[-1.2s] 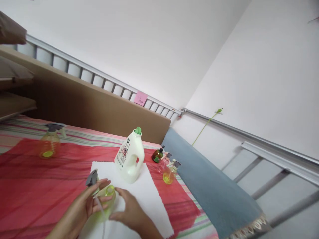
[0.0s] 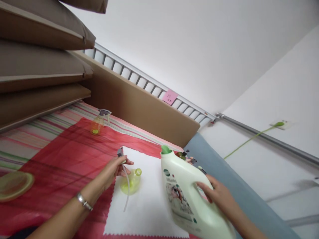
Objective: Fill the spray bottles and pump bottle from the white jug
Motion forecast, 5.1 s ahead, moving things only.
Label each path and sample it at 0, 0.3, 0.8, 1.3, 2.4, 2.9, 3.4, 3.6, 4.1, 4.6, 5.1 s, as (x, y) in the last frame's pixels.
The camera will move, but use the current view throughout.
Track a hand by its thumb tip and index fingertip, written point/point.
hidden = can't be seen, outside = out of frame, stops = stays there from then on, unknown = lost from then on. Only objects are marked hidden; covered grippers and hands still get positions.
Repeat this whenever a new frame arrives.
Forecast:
white jug with green spout: (192, 198) (186, 209) (184, 204) (187, 202) (190, 199) (191, 199) (192, 199) stops
grey trigger spray head with tube: (121, 154) (123, 157) (129, 161) stops
left hand: (128, 155)/(129, 161) (130, 159)/(133, 164) (134, 162)/(139, 169) stops
right hand: (196, 180)/(196, 182) (192, 200)/(190, 195) (184, 194)/(183, 187) (182, 190)/(185, 182) (182, 186)/(186, 178) (182, 186)/(186, 176) (182, 184)/(188, 177) (182, 185)/(188, 177) (182, 184)/(186, 176) (182, 183)/(186, 175) (181, 183)/(184, 172)

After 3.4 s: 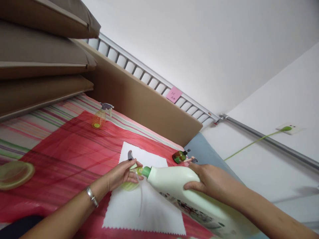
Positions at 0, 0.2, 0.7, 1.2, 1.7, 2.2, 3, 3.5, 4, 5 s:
white jug with green spout: (195, 200) (195, 200) (195, 199) (196, 197) (195, 197) (195, 196) (194, 194) (195, 193) (196, 193) (190, 200)
right hand: (185, 184)/(191, 177) (185, 185)/(191, 177) (185, 184)/(189, 176) (185, 183)/(189, 175) (185, 183)/(187, 172) (183, 182)/(187, 171) (183, 181)/(187, 170) (183, 180)/(188, 172) (182, 178)/(189, 171) (183, 184)/(187, 179)

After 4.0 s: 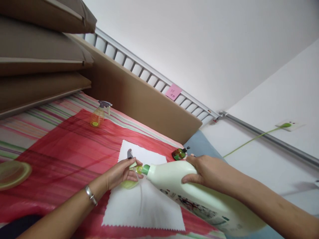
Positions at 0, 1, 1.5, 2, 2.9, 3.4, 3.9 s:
white jug with green spout: (197, 194) (190, 200) (174, 166) (155, 146) (158, 142) stops
grey trigger spray head with tube: (131, 156) (130, 156) (129, 155) (113, 136) (134, 137) (142, 156) (145, 154)
left hand: (135, 158)/(141, 164) (134, 157)/(140, 163) (134, 155)/(140, 160) (118, 136)/(127, 139) (145, 145)/(148, 142) (148, 163)/(148, 160) (148, 165)/(149, 165)
right hand: (182, 176)/(188, 169) (183, 181)/(187, 176) (186, 163)/(186, 163) (160, 151)/(163, 152) (171, 196)/(171, 189) (163, 188)/(162, 183) (143, 156)/(146, 149)

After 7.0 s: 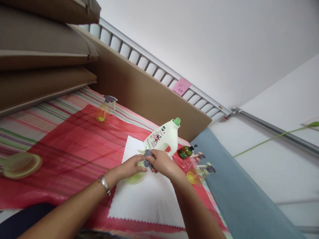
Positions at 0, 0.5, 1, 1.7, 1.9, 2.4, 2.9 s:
yellow translucent spray bottle: (136, 176) (136, 178) (136, 178) (135, 176) (136, 178) (134, 176) (142, 173)
grey trigger spray head with tube: (148, 157) (148, 157) (148, 157) (147, 158) (148, 157) (148, 158) (161, 160)
left hand: (148, 172)/(151, 163) (149, 173)/(149, 161) (149, 173)/(148, 160) (148, 173)/(150, 165) (149, 173)/(147, 161) (149, 172)/(156, 168) (141, 169)/(142, 154)
right hand: (148, 157)/(149, 160) (148, 158)/(149, 160) (148, 158)/(148, 161) (148, 158)/(149, 161) (148, 158)/(148, 161) (148, 159)/(149, 162) (161, 162)/(163, 164)

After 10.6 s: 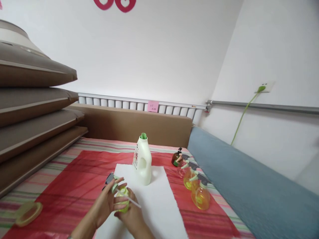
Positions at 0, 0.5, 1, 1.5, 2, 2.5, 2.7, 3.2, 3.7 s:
white jug with green spout: (143, 160) (143, 160) (143, 161) (180, 199) (177, 206) (176, 200) (176, 197) (175, 193) (175, 191)
yellow translucent spray bottle: hidden (120, 202) (123, 198) (117, 207) (117, 209) stops
left hand: (116, 180)/(122, 178) (116, 182)/(122, 180) (116, 184)/(123, 183) (113, 185)/(121, 182) (114, 185)/(123, 183) (117, 186)/(125, 183) stops

